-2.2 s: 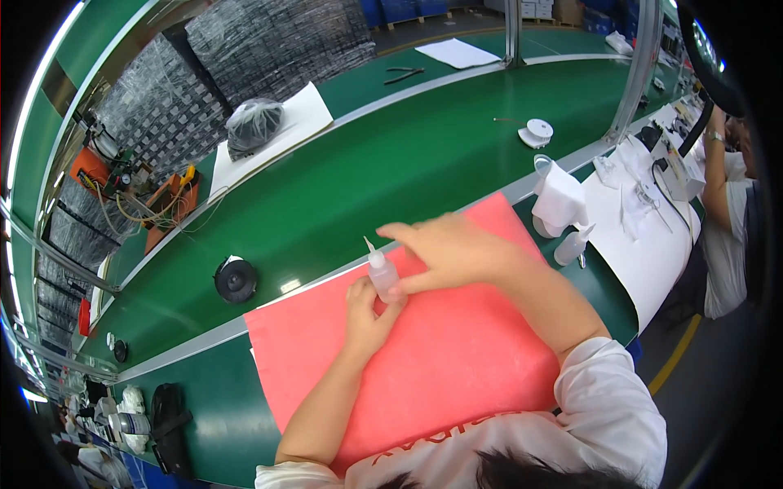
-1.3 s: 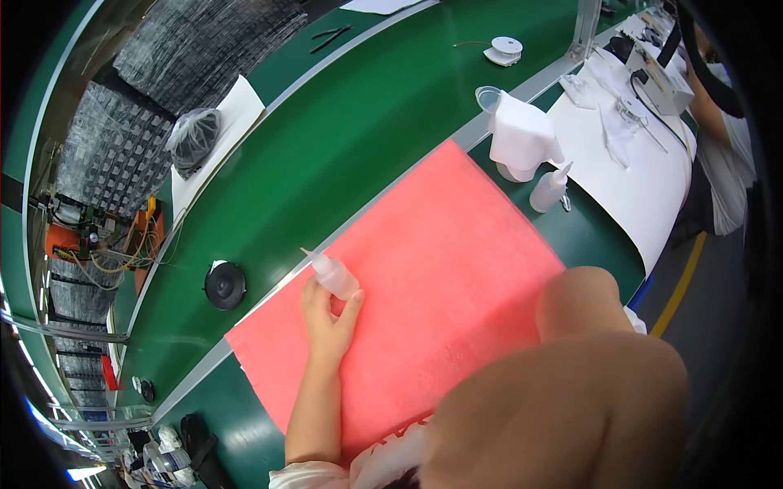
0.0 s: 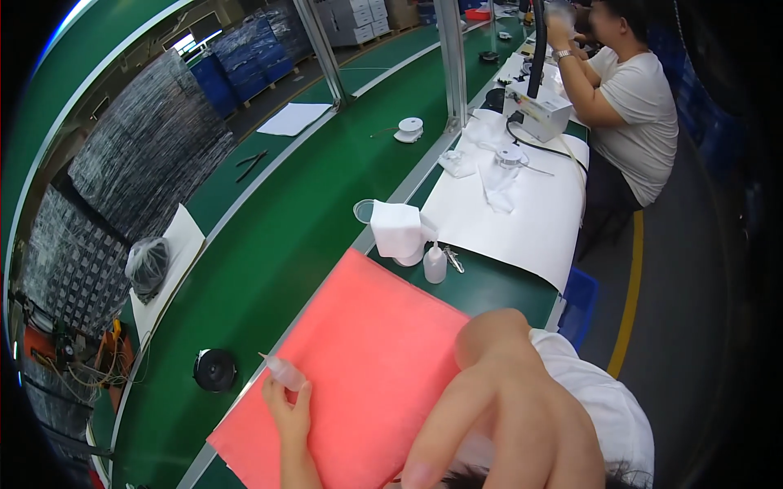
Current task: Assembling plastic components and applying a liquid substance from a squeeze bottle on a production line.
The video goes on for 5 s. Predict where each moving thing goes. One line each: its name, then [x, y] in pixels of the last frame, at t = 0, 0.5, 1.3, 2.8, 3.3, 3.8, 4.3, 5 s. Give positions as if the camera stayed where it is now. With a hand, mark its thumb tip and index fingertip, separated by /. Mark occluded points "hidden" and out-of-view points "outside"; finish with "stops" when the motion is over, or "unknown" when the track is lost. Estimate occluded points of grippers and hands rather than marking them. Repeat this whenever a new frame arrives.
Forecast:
translucent squeeze bottle with needle nozzle: [286, 373] [288, 373] [297, 371] [301, 372] [301, 373] [299, 372] [303, 359] [260, 357]
left hand: [307, 386]/[287, 373] [309, 386]/[291, 373] [317, 382]/[298, 371] [319, 384]/[300, 373] [318, 384]/[299, 373] [314, 385]/[297, 374] [318, 378]/[298, 368] [294, 370]/[285, 359]
right hand: [415, 410]/[397, 403] [410, 411]/[392, 404] [467, 456]/[445, 459] [392, 486]/[361, 486] outside outside outside [307, 402]/[262, 389]

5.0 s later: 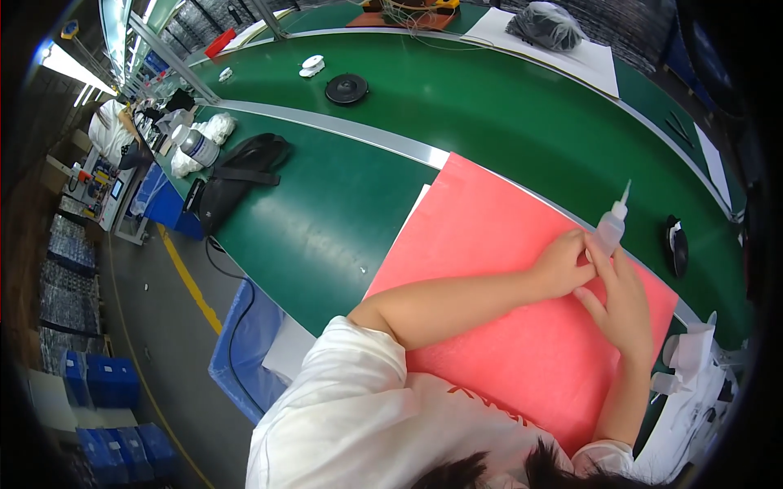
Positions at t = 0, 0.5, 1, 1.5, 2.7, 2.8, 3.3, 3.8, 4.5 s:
translucent squeeze bottle with needle nozzle: [609, 231] [609, 224] [607, 224] [605, 228] [616, 223] [624, 220] [637, 228] [635, 230] [629, 223]
left hand: [592, 264]/[595, 249] [598, 259]/[600, 242] [600, 259]/[597, 245] [597, 259]/[594, 241] [567, 261]/[572, 248] [569, 264]/[574, 254] [570, 271]/[577, 262] stops
right hand: [582, 299]/[590, 244] [584, 282]/[591, 240] [585, 276]/[593, 244] [589, 275]/[593, 248] [601, 248]/[601, 240] [608, 246]/[608, 235] [628, 238]/[630, 222] [626, 242]/[634, 219] [620, 237]/[614, 227]

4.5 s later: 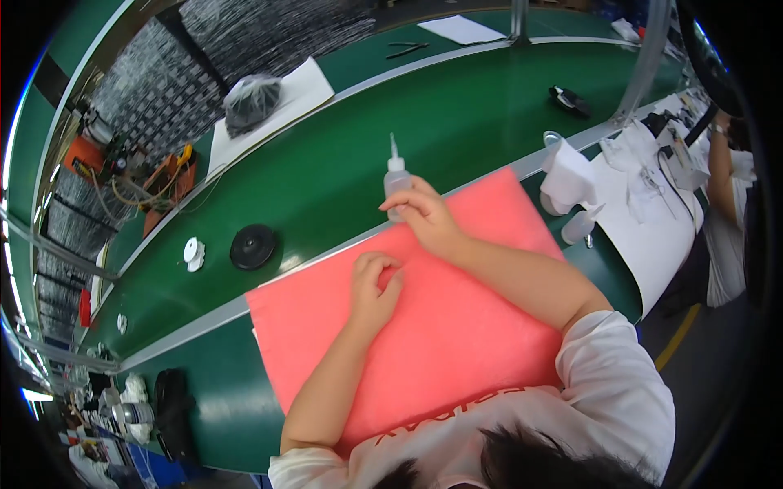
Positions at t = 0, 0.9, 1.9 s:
right hand: [402, 208]/[388, 210] [403, 215]/[397, 205] [393, 221]/[384, 208]

